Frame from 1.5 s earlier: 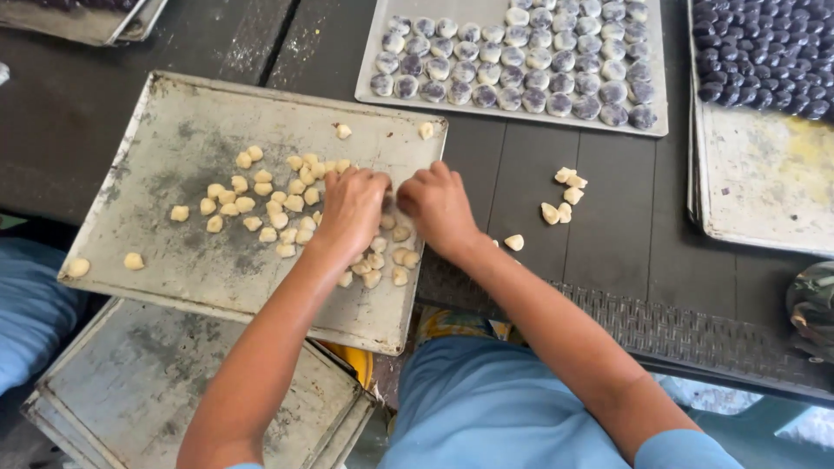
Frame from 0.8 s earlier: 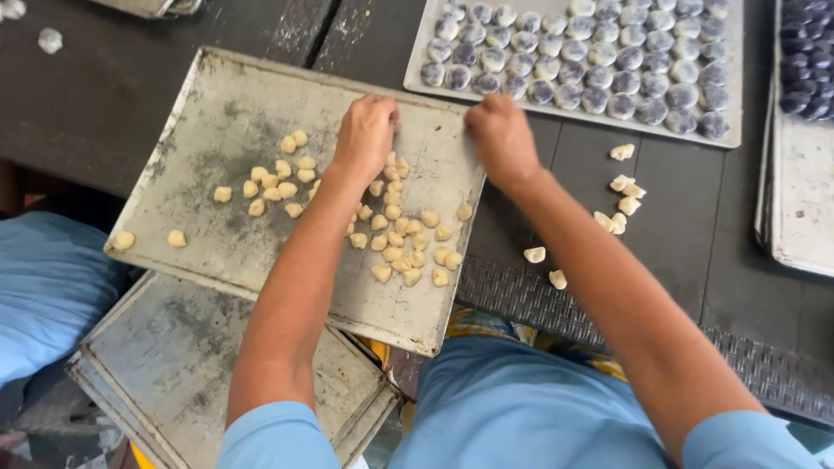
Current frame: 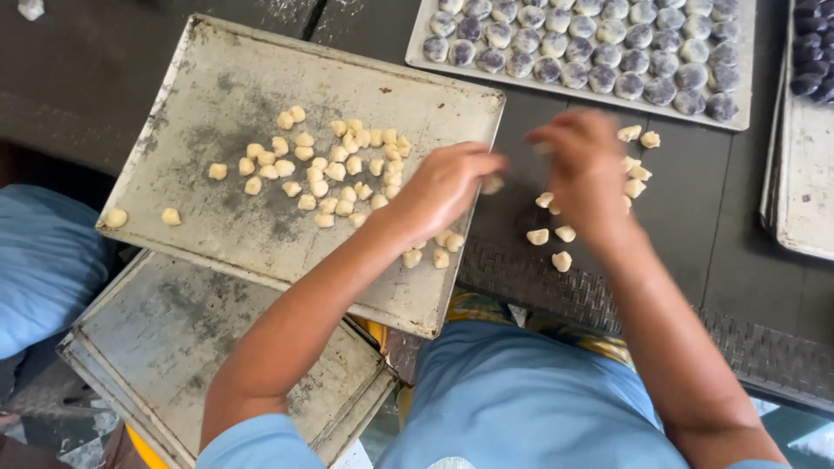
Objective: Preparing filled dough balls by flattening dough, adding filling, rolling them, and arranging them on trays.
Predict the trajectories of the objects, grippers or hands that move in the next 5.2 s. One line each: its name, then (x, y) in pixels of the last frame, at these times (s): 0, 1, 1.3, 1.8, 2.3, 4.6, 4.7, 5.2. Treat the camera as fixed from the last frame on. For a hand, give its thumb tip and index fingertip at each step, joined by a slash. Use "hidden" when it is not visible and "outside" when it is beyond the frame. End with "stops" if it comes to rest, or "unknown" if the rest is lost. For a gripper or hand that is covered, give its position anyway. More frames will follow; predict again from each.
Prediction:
metal baking tray with dough pieces: (302, 172) (302, 172) (302, 172) (302, 172) (302, 172) (264, 256) (250, 240) (364, 174)
left hand: (478, 180)/(500, 175) (419, 220)/(423, 215) (477, 178)/(504, 179) (414, 246)/(412, 236) (530, 167)/(565, 158) unknown
right hand: (552, 161)/(529, 142) (454, 242)/(459, 230) (563, 174)/(556, 140) (438, 243)/(440, 230) (665, 188)/(634, 149) (459, 232)/(445, 201) (472, 211)/(460, 171) (572, 269)/(583, 253)

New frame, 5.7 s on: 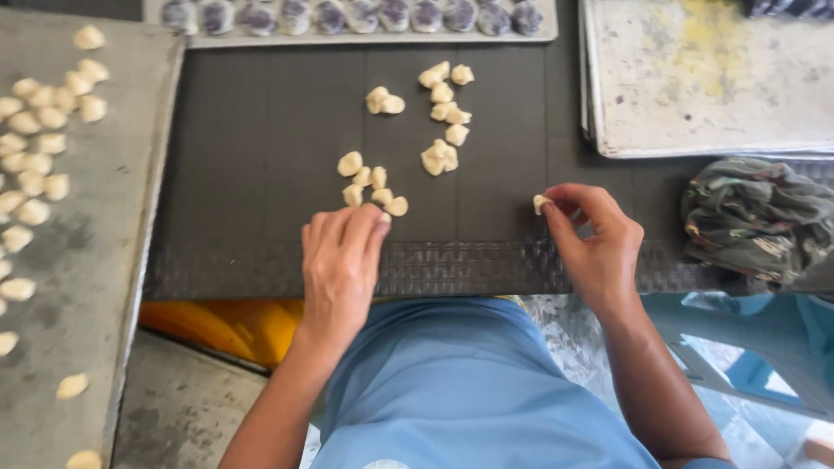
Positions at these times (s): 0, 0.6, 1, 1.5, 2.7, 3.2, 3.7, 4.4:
pale dough piece: (384, 218) (505, 203) (494, 212) (506, 211) stops
pale dough piece: hidden hidden hidden (519, 142) (545, 164) stops
pale dough piece: hidden hidden hidden hidden hidden (452, 176) (443, 222) (447, 219)
left hand: (394, 223)/(388, 218) (449, 196)/(468, 179) (420, 156)/(416, 137) (425, 163)/(417, 160) (389, 195)/(391, 196) (458, 208)/(462, 207) (318, 187)/(334, 173) (394, 198)/(394, 197)
right hand: (536, 204)/(542, 189) (542, 136)/(529, 109) (474, 136)/(473, 126) (521, 138)/(524, 131) (438, 150)/(441, 147) (450, 113)/(438, 112) (412, 152)/(409, 146) (417, 167)/(401, 152)

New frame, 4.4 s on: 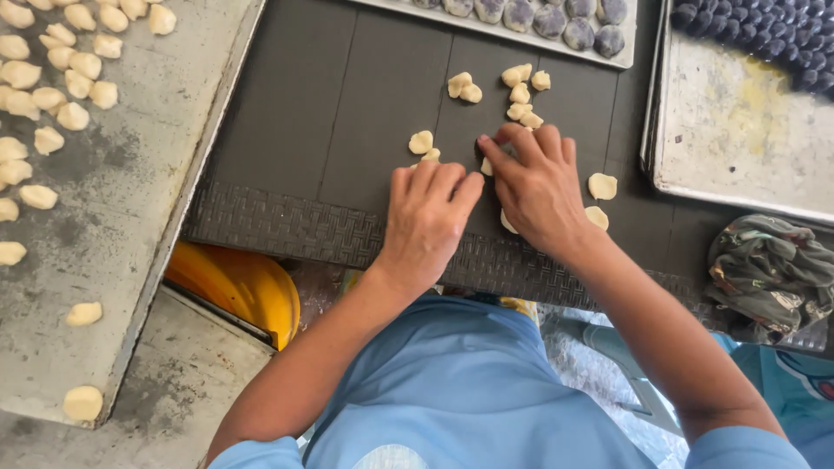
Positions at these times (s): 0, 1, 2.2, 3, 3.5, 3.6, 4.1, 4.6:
pale dough piece: (480, 179) (472, 197) stops
pale dough piece: hidden hidden hidden hidden (435, 70) (392, 81) (366, 149) (369, 154)
pale dough piece: hidden hidden hidden hidden (479, 76) (445, 107) (390, 135) (390, 135)
left hand: (474, 187)/(475, 186) (411, 144)/(401, 152) (425, 155)/(414, 139) (382, 113)/(395, 69) (432, 78)/(433, 71) (397, 88)/(401, 75) (354, 146)/(355, 140) (334, 166)/(327, 133)
right hand: (495, 162)/(483, 144) (417, 136)/(422, 122) (403, 29)/outside (437, 74)/(428, 48) (483, 82)/(485, 74) (460, 100)/(450, 88) (377, 28)/(358, 16) (323, 92)/(309, 55)

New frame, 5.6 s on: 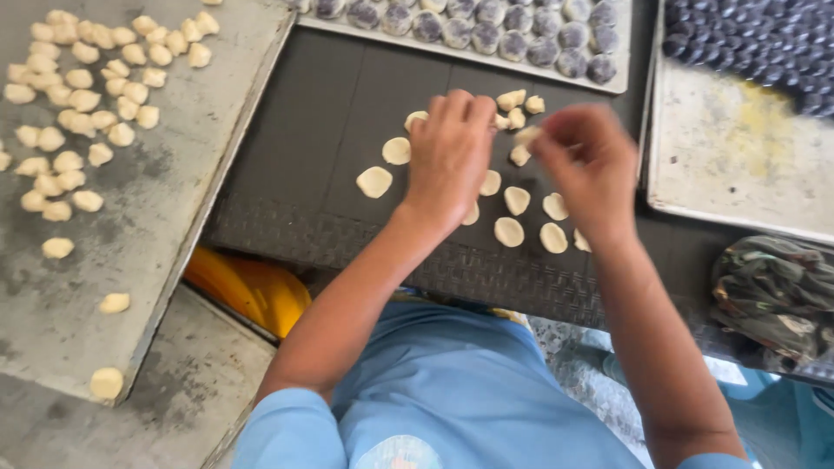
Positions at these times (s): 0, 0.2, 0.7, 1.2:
pale dough piece: (528, 135) (406, 216) (388, 210) hidden
pale dough piece: (500, 121) (402, 138) (333, 150) (473, 133)
left hand: (486, 135)/(481, 125) (406, 147)/(396, 143) (338, 160)/(342, 148) (459, 143)/(470, 141)
right hand: (530, 144)/(543, 129) (413, 210)/(416, 204) (376, 142)/(360, 130) (499, 160)/(516, 144)

